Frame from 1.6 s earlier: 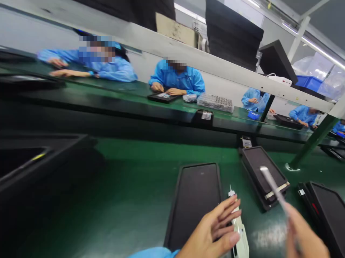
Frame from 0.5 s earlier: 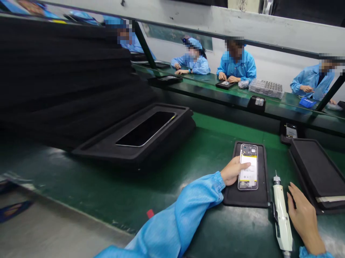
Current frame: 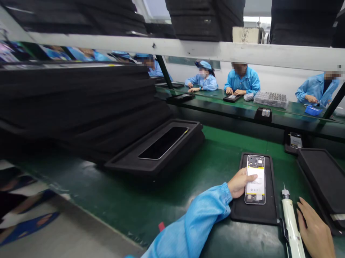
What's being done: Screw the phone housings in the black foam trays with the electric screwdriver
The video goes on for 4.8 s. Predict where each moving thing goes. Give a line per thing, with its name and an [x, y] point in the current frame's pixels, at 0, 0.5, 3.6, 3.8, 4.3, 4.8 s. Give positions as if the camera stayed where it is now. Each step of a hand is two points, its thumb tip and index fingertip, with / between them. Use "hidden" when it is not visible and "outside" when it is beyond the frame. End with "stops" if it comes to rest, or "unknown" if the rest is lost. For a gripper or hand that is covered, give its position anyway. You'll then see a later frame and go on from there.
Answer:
phone housing with white battery: [256, 179] [255, 179] [229, 105] stops
black foam tray: [295, 143] [295, 143] [295, 143] [295, 143] [279, 146] [267, 189]
phone housing with yellow tab: [295, 140] [295, 140] [295, 140] [295, 140] [278, 141] [266, 178]
left hand: [260, 178]/[261, 172] [260, 178]/[261, 172] [250, 166]/[252, 159] [280, 158]/[281, 157] [268, 158]/[268, 157] [257, 209]/[258, 199]
right hand: [300, 213]/[297, 204] [300, 213]/[297, 204] [284, 202]/[289, 193] [280, 202]/[287, 188] [279, 198]/[289, 183] [300, 194]/[299, 186]

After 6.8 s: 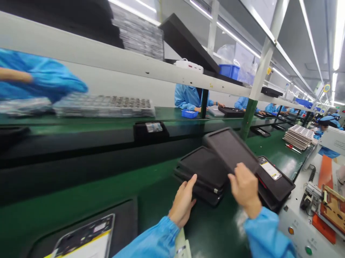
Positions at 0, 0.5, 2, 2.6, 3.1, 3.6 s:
empty black foam tray: [231, 152] [212, 167] stops
phone housing with white battery: [270, 169] [270, 169] [333, 201] [335, 203] [338, 207] [338, 207]
left hand: [195, 172]/[198, 176] [186, 176]/[190, 172] unknown
right hand: [230, 178]/[232, 174] [271, 175]/[274, 177] [328, 184]/[335, 187] unknown

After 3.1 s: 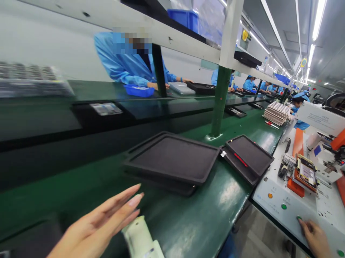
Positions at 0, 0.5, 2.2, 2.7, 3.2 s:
stack of black foam trays with red tape: [247, 159] [247, 159] hidden [172, 186] [161, 169]
left hand: [133, 198]/[141, 187] [155, 188]/[155, 183] unknown
right hand: [299, 218]/[301, 231] [261, 185]/[263, 177] unknown

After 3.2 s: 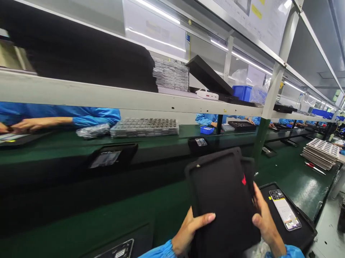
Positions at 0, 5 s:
stack of black foam trays with red tape: [222, 204] [305, 182]
left hand: [212, 211]/[210, 193] [240, 251]/[244, 254]
right hand: [258, 217]/[256, 185] outside

